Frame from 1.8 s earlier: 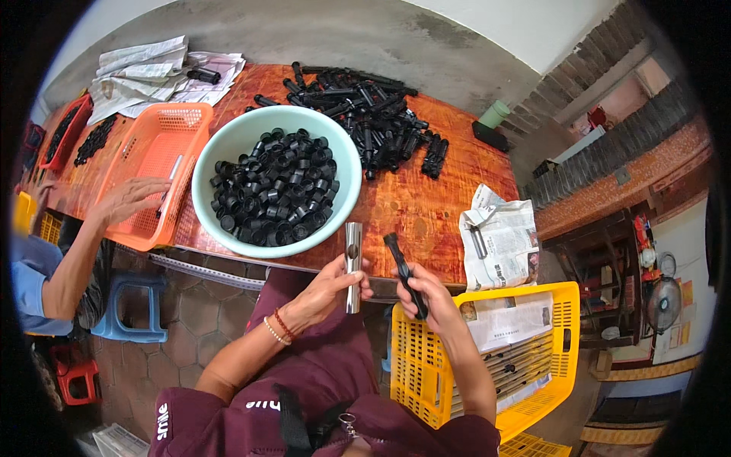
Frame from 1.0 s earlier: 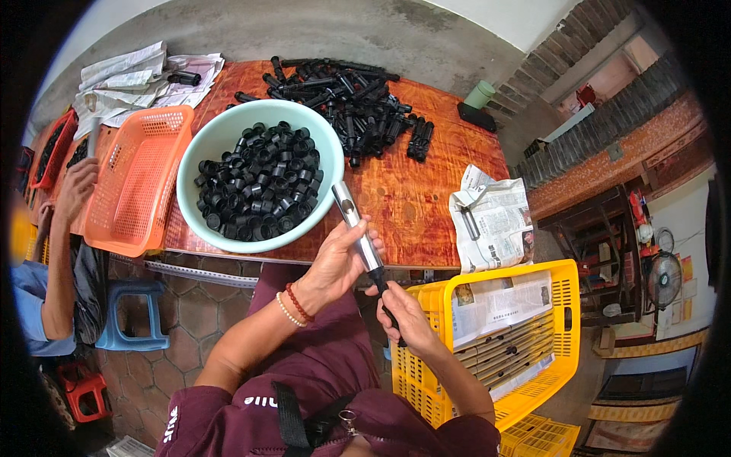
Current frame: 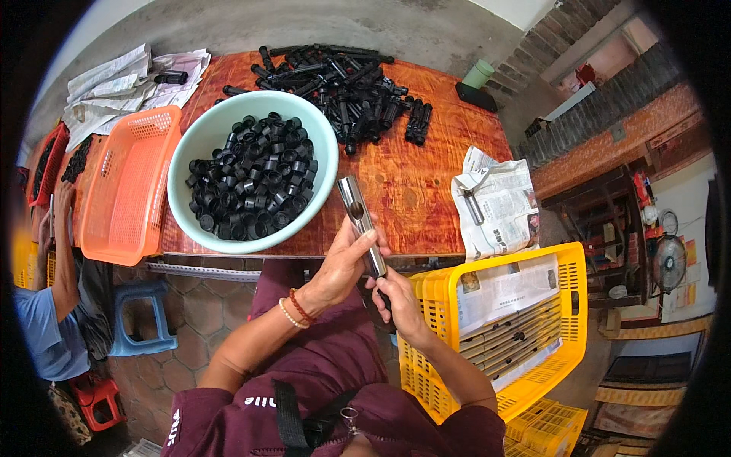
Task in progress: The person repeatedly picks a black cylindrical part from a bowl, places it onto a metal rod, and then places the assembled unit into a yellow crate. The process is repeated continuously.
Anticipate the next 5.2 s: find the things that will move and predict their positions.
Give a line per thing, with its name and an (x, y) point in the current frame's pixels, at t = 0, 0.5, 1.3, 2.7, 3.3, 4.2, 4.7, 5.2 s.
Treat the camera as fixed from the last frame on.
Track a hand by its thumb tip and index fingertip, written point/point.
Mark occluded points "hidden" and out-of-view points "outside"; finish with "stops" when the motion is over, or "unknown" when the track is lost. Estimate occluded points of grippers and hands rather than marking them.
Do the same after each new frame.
silver metal tube with side hole: (362, 226) (353, 228) (293, 225) (345, 225) (354, 213) (370, 216) (365, 210) (360, 214)
long black plastic insert: (385, 300) (385, 280) (348, 277) hidden hidden hidden hidden hidden
left hand: (371, 230)/(375, 217) (363, 230)/(368, 221) (307, 200)/(298, 227) (364, 203)/(349, 230) (381, 213)/(367, 228) (380, 221)/(369, 216) (367, 217)/(364, 201) (373, 217)/(374, 202)
right hand: (381, 278)/(370, 286) (374, 278)/(381, 273) (339, 287)/(361, 283) (438, 230)/(419, 219) (413, 239)/(409, 241) (363, 162)/(362, 158) (286, 203)/(276, 189) (359, 197)/(345, 175)

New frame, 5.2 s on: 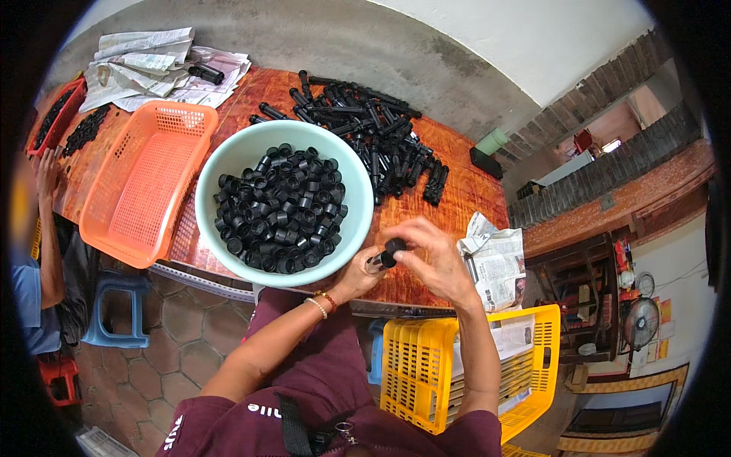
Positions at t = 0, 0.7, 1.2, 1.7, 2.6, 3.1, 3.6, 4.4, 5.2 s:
silver metal tube with side hole: (377, 263) (375, 263) (375, 263) (373, 265) hidden hidden hidden hidden (362, 277)
left hand: (389, 267)/(391, 254) (394, 269)/(392, 252) (391, 268)/(389, 256) (391, 271)/(389, 257) (386, 292)/(389, 282) (390, 292)/(393, 280) (394, 293)/(396, 279) (401, 290)/(401, 275) (377, 298)/(360, 285)
right hand: (398, 255)/(389, 233) (392, 270)/(390, 250) (387, 269)/(392, 245) (393, 270)/(389, 250) (345, 261)/(357, 257) (346, 261)/(360, 257) (348, 253)/(366, 255) (360, 251)/(369, 251) (400, 276)/(408, 261)

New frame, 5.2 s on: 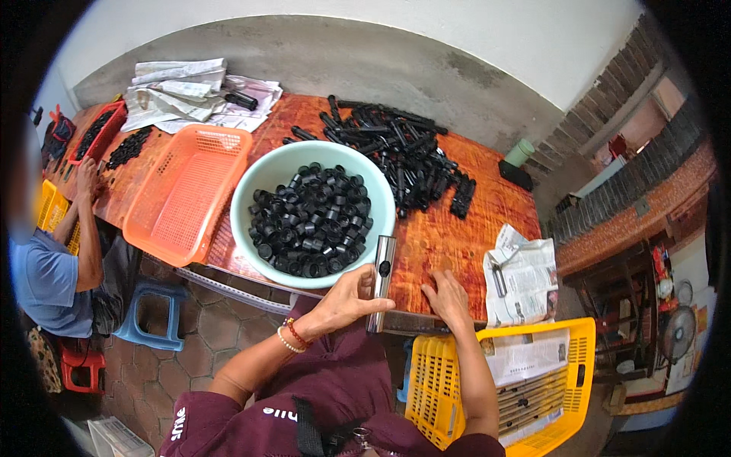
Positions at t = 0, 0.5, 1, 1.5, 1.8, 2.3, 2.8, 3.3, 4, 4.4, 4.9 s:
silver metal tube with side hole: (382, 283) (215, 194) (204, 209) stops
long black plastic insert: hidden hidden hidden hidden hidden hidden hidden (417, 168) (538, 380) (540, 401) (542, 395)
left hand: (394, 303)/(379, 291) (228, 204)/(223, 196) (171, 177)/(201, 171) (245, 222)/(327, 220) (250, 223)/(334, 224) (269, 221)/(350, 228) (306, 259)/(329, 236) (350, 321)/(373, 306) (367, 337)/(380, 331) stops
right hand: (426, 287)/(435, 272) (430, 292)/(439, 281) (432, 287)/(438, 273) (349, 306)/(313, 273) (341, 306)/(302, 274) (346, 309)/(312, 274) (414, 226)/(424, 210) (417, 181)/(422, 180) (531, 391)/(532, 392) (529, 402)/(522, 408) (532, 396)/(526, 406)

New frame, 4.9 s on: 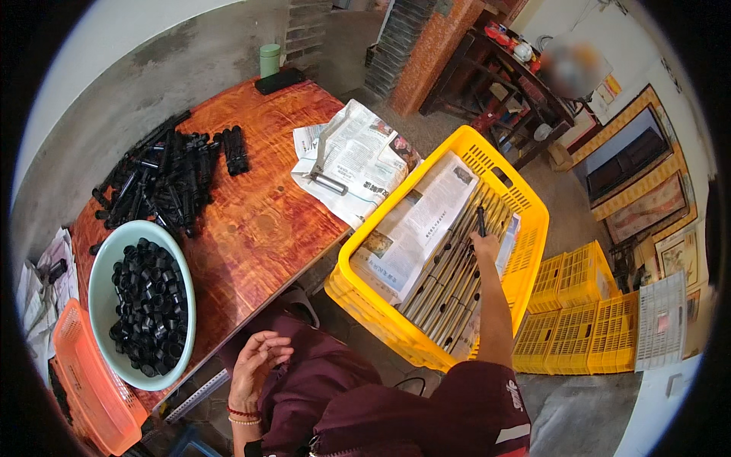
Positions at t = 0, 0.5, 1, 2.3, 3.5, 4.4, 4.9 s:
long black plastic insert: (481, 222) (319, 255) (257, 296) (257, 288) (285, 338) (285, 332) (264, 319)
silver metal tube with side hole: hidden (288, 260) (196, 347) (236, 342) (204, 315) (209, 313) (182, 308)
left hand: (265, 351)/(273, 334) (259, 311)/(270, 285) (174, 333)/(191, 311) (243, 329)/(247, 318) (194, 299)/(209, 300) (200, 296)/(216, 302) (164, 308)/(180, 295)
right hand: (474, 230)/(478, 242) (309, 290)/(306, 270) (270, 315)/(252, 292) (262, 276)/(250, 265) (261, 326)/(271, 334) (269, 321)/(273, 331) (263, 343)/(266, 331)

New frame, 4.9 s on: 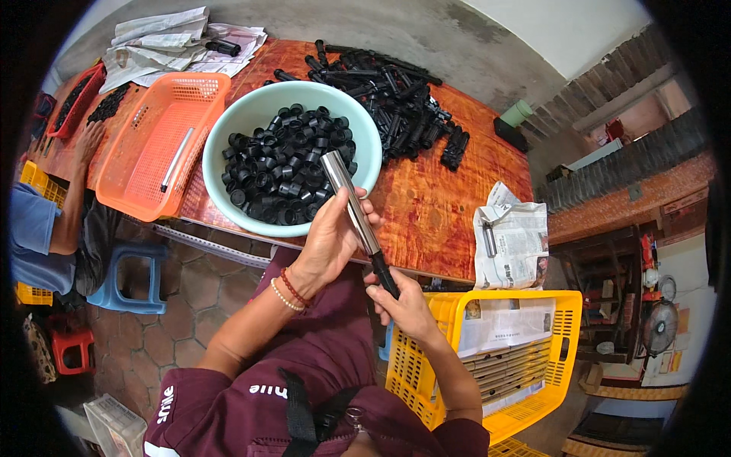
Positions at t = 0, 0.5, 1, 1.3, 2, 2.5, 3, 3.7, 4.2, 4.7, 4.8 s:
long black plastic insert: (385, 276) (378, 281) (375, 250) (395, 270) (388, 243) (389, 262) (390, 278) hidden hidden hidden hidden
silver metal tube with side hole: (351, 202) (340, 217) (296, 184) (333, 199) (323, 177) (382, 234) (366, 224) (371, 230) (377, 223) (397, 218) (398, 219)
left hand: (340, 185)/(360, 193) (357, 195)/(345, 224) (303, 153)/(295, 185) (342, 167)/(328, 200) (331, 143)/(317, 177) (401, 210)/(392, 235) (381, 205)/(368, 227) (385, 212)/(372, 235) (398, 226)/(388, 236) (407, 223)/(400, 220) (407, 224)/(402, 219)
right hand: (368, 291)/(370, 284) (367, 286)/(384, 285) (436, 287)/(443, 239) (453, 325)/(466, 232) (484, 354)/(496, 268) (437, 278)/(440, 216) (384, 288)/(397, 272) (383, 283)/(395, 286) (387, 272)/(404, 258) (409, 265)/(416, 252) (413, 261)/(417, 253)

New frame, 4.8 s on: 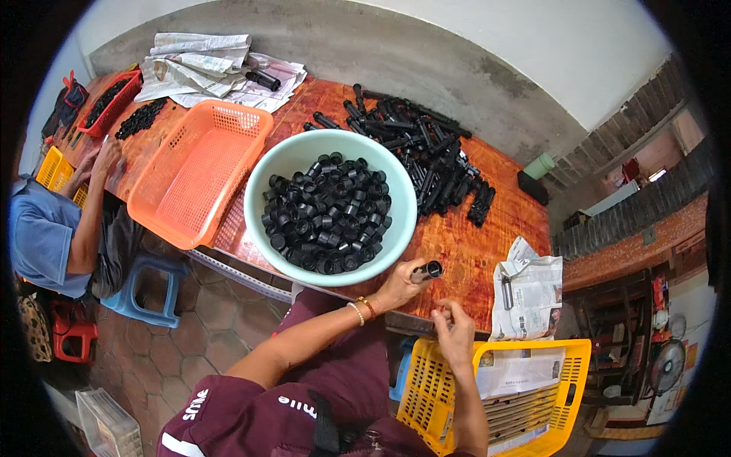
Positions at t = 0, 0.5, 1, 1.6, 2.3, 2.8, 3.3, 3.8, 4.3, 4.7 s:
silver metal tube with side hole: (425, 272) (428, 272) (417, 268) (412, 269) (407, 270) (405, 272) hidden hidden hidden hidden
left hand: (433, 277)/(428, 272) (427, 283)/(425, 276) (419, 278)/(417, 271) (427, 275)/(427, 263) (424, 276)/(421, 268) (422, 282)/(413, 276) (426, 298)/(431, 274) unknown
right hand: (436, 312)/(440, 305) (363, 251)/(362, 246) (360, 248)/(358, 242) (440, 277)/(448, 267) (431, 278)/(443, 260) (430, 279)/(429, 259) (393, 251)/(407, 262) (395, 262)/(401, 270) (394, 257)/(399, 261) (379, 265)/(390, 264)

